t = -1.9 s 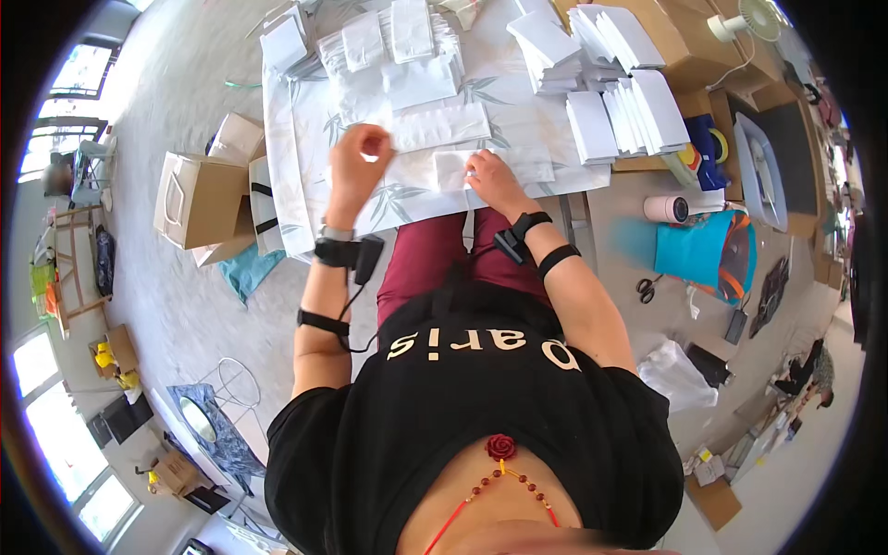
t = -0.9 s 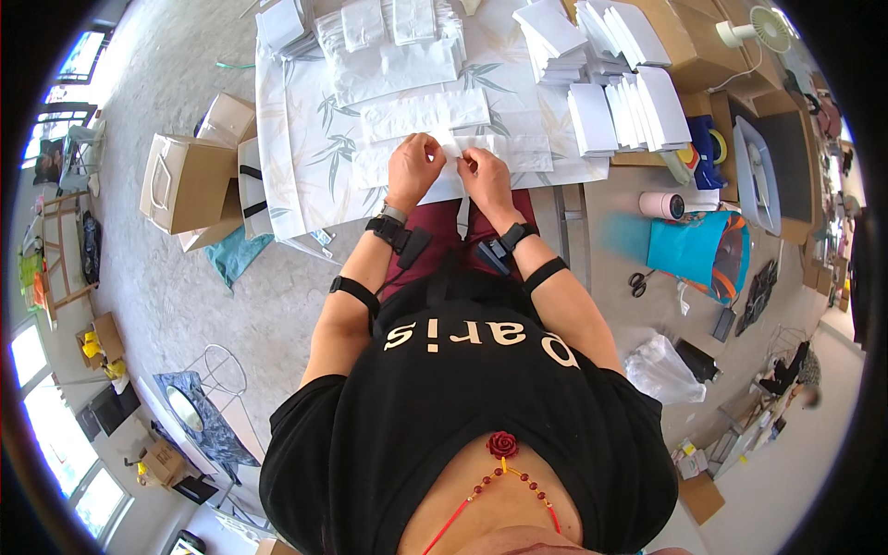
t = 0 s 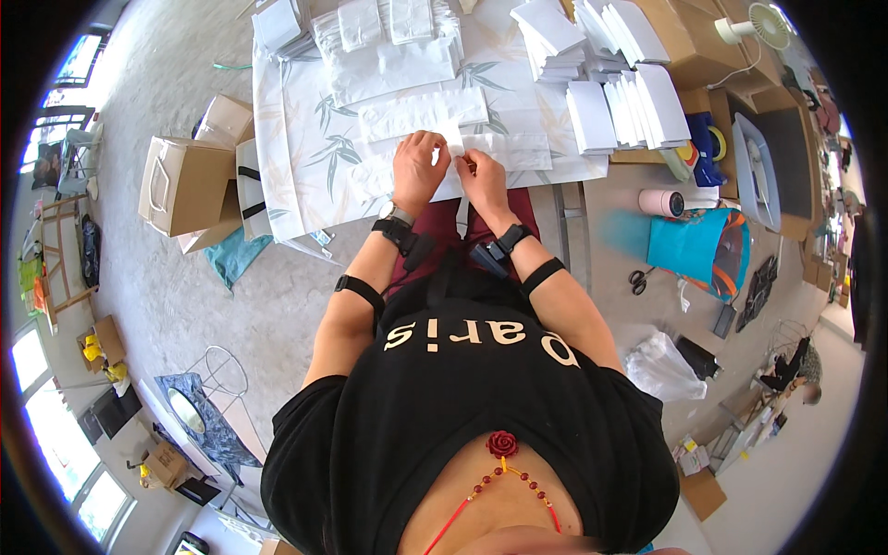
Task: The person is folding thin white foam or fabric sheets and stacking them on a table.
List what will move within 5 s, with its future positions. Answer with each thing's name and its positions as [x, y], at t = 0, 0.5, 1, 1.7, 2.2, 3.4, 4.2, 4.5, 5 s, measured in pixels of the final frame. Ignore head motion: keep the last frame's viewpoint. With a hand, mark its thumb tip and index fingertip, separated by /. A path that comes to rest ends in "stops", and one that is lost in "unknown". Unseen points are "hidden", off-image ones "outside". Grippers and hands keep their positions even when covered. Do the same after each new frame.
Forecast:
thin white sheet strip: [447, 144] [444, 145] [428, 154] [412, 162] [416, 160] [427, 154] [430, 154] stops
left hand: [444, 149]/[441, 146] [451, 155]/[448, 150] [397, 136]/[394, 133] [370, 190]/[339, 175] [366, 184]/[343, 166] [378, 169]/[359, 149] [380, 168]/[363, 149] [373, 166]/[356, 148] [423, 181]/[412, 139]
right hand: [457, 159]/[461, 162] [455, 157]/[458, 158] [457, 159]/[459, 157] [463, 161]/[463, 164] [471, 163]/[468, 167] [481, 167]/[478, 175] stops

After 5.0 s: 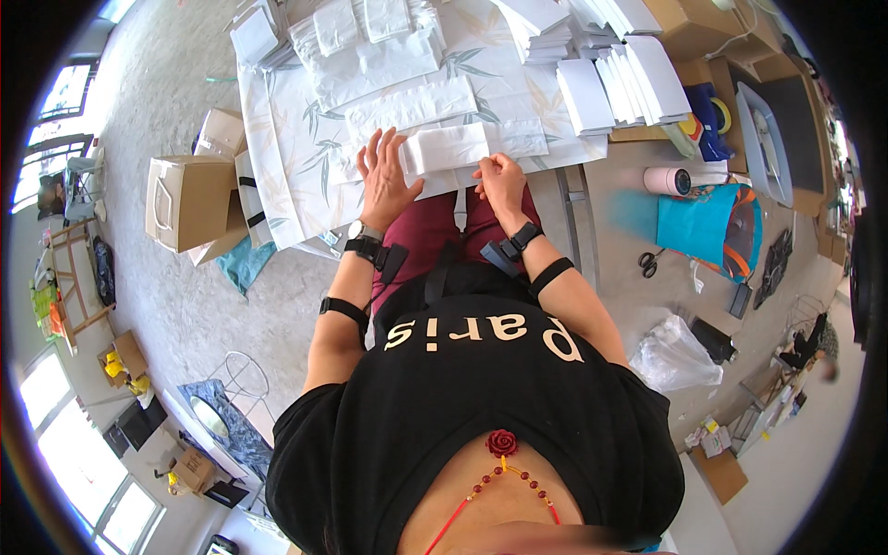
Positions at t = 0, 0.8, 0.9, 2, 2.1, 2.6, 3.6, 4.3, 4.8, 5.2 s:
thin white sheet strip: [516, 137] [516, 137] [516, 137] [516, 137] [516, 137] [512, 137] [487, 131] [457, 144] stops
left hand: [417, 177]/[400, 136] [414, 169]/[414, 121] [416, 168]/[416, 120] [484, 170]/[478, 135] [490, 172]/[483, 136] [483, 159]/[475, 126] [483, 155]/[477, 125] [433, 143]/[433, 150] [436, 149]/[432, 156] [427, 151]/[419, 153]
right hand: [481, 159]/[478, 165] [483, 159]/[479, 166] [484, 159]/[479, 166] [489, 162]/[487, 169] [516, 149]/[520, 147] [521, 145]/[543, 129] [484, 144]/[490, 126] [481, 156]/[485, 143] [484, 142]/[483, 129] [482, 151]/[479, 131]

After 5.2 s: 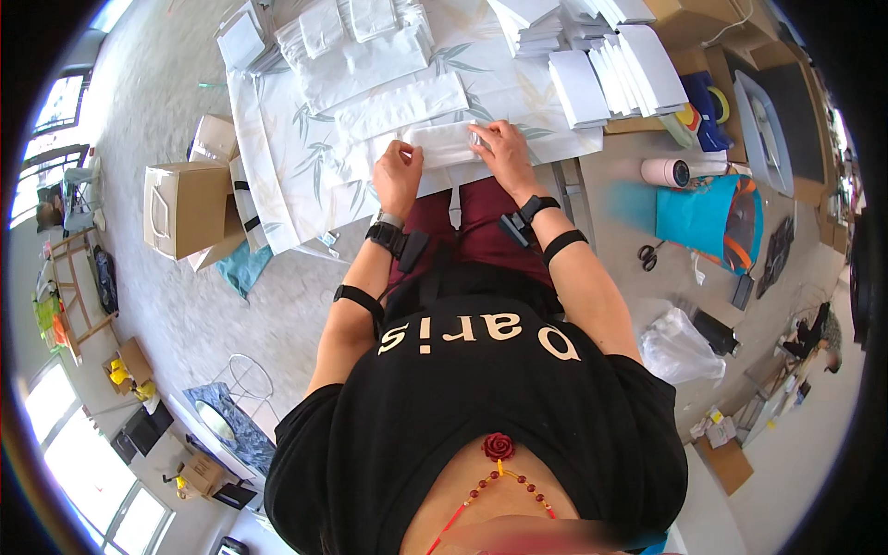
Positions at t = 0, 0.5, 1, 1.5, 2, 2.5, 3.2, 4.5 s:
thin white sheet strip: [358, 162] [369, 160] [341, 169] [349, 149] [432, 135] [453, 149] stops
left hand: [418, 150]/[410, 153] [340, 174]/[322, 178] [320, 164]/[312, 168] [406, 156]/[338, 142] [402, 165]/[389, 151] [399, 165]/[394, 156] [401, 170]/[395, 159] [394, 166]/[388, 161]
right hand: [475, 148]/[470, 128] [476, 151]/[472, 126] [440, 143]/[445, 111] [403, 109]/[406, 100] [505, 102]/[502, 95] [522, 127]/[520, 125] [531, 133]/[539, 118] [429, 156]/[421, 134]

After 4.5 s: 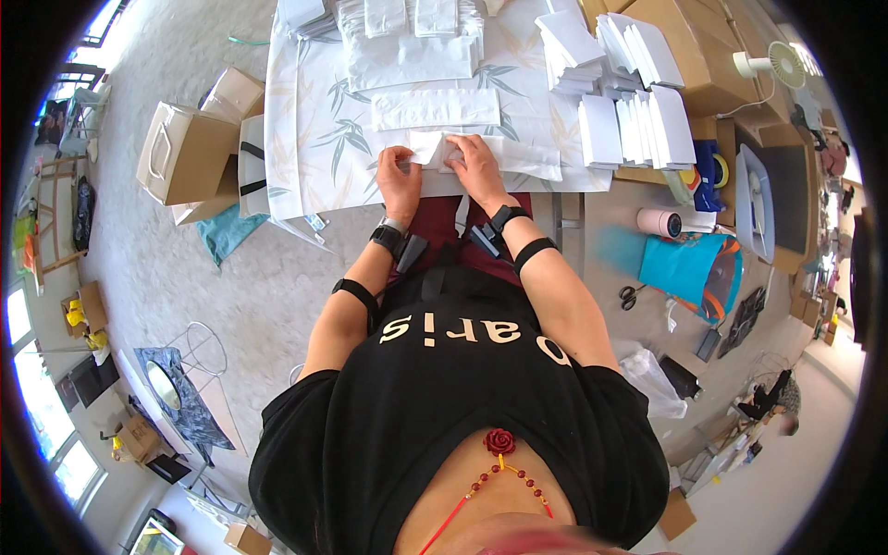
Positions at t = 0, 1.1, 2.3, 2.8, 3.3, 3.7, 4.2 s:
thin white sheet strip: [499, 154] [501, 155] [531, 158] stops
thin white sheet strip: hidden hidden [441, 103] [441, 103] [441, 103] [464, 103] [393, 98]
left hand: [414, 162]/[410, 156] [437, 147]/[430, 141] [456, 173]/[456, 145] [462, 160]/[462, 144] [473, 115]/[468, 112] [467, 105]/[462, 103] [334, 103]/[336, 94]
right hand: [449, 161]/[449, 138] [440, 167]/[443, 136] [518, 175]/[514, 165] [486, 169]/[492, 157] [470, 167]/[473, 163] [472, 165]/[474, 160] [431, 130]/[429, 116]

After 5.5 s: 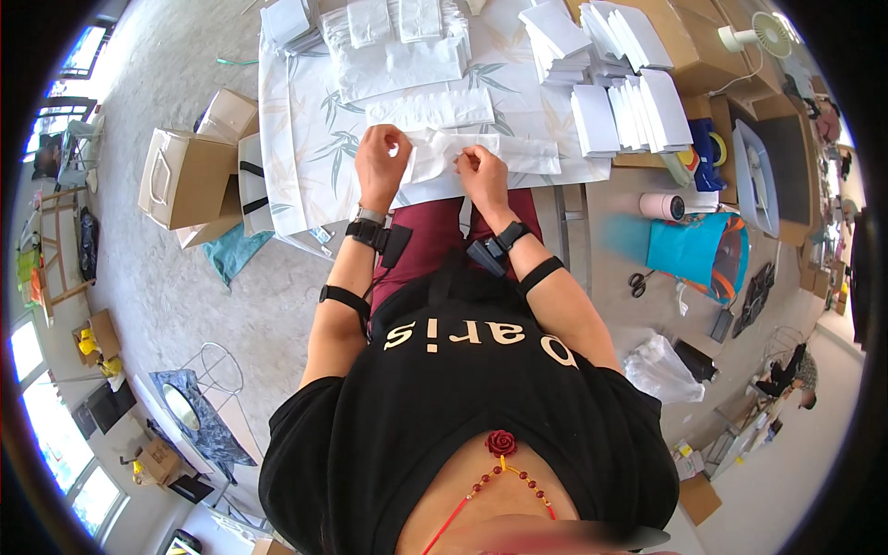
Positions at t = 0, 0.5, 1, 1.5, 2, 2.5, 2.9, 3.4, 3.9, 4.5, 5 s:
thin white sheet strip: [430, 155] [418, 156] [429, 151] [439, 147] [445, 145] [445, 145] [443, 145] [432, 148] stops
left hand: [402, 138]/[397, 136] [358, 173]/[333, 172] [380, 171]/[349, 153] [381, 167]/[353, 155] [390, 160]/[364, 147] [391, 162]/[366, 149] [390, 164]/[367, 151] [355, 171]/[329, 163] [474, 157]/[478, 137] [487, 163]/[490, 147] [490, 161]/[492, 140]
right hand: [460, 155]/[461, 153] [477, 165]/[472, 166] [481, 165]/[476, 166] [480, 165]/[475, 166] [490, 168]/[484, 168] [494, 169]/[500, 169] [478, 153]/[480, 143] [467, 165]/[463, 151] [531, 156]/[554, 146] [535, 159]/[545, 154] [540, 153]/[549, 151]

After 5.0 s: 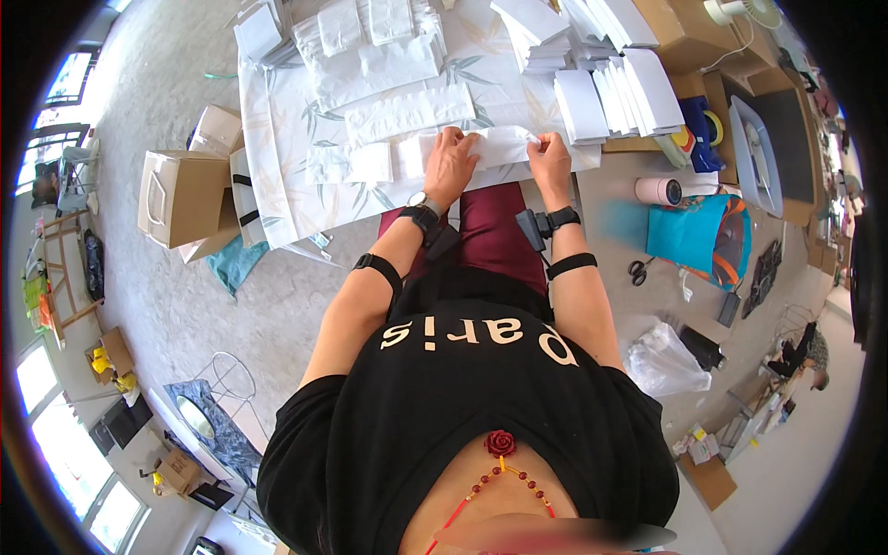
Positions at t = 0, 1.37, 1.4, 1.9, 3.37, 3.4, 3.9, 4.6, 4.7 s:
thin white sheet strip: [502, 144] [448, 145] [451, 145] [454, 149] [423, 163] [423, 163] [423, 163] hidden hidden
thin white sheet strip: [388, 160] [388, 160] [388, 160] [388, 160] [338, 179] [337, 178] [397, 134] [462, 149] [463, 151]
left hand: [476, 157]/[477, 136] [424, 142]/[428, 150] [426, 143]/[428, 150] [426, 152]/[420, 159] [341, 149]/[326, 147] [350, 144]/[332, 141] [399, 170]/[358, 151] [401, 174]/[398, 160] [401, 175]/[400, 160]
right hand: [528, 144]/[537, 141] [451, 161]/[453, 150] [458, 160]/[462, 149] [479, 152]/[478, 137] [426, 158]/[447, 119] [411, 158]/[434, 120] [444, 103]/[441, 99] [527, 134]/[522, 132] [528, 138]/[524, 136]

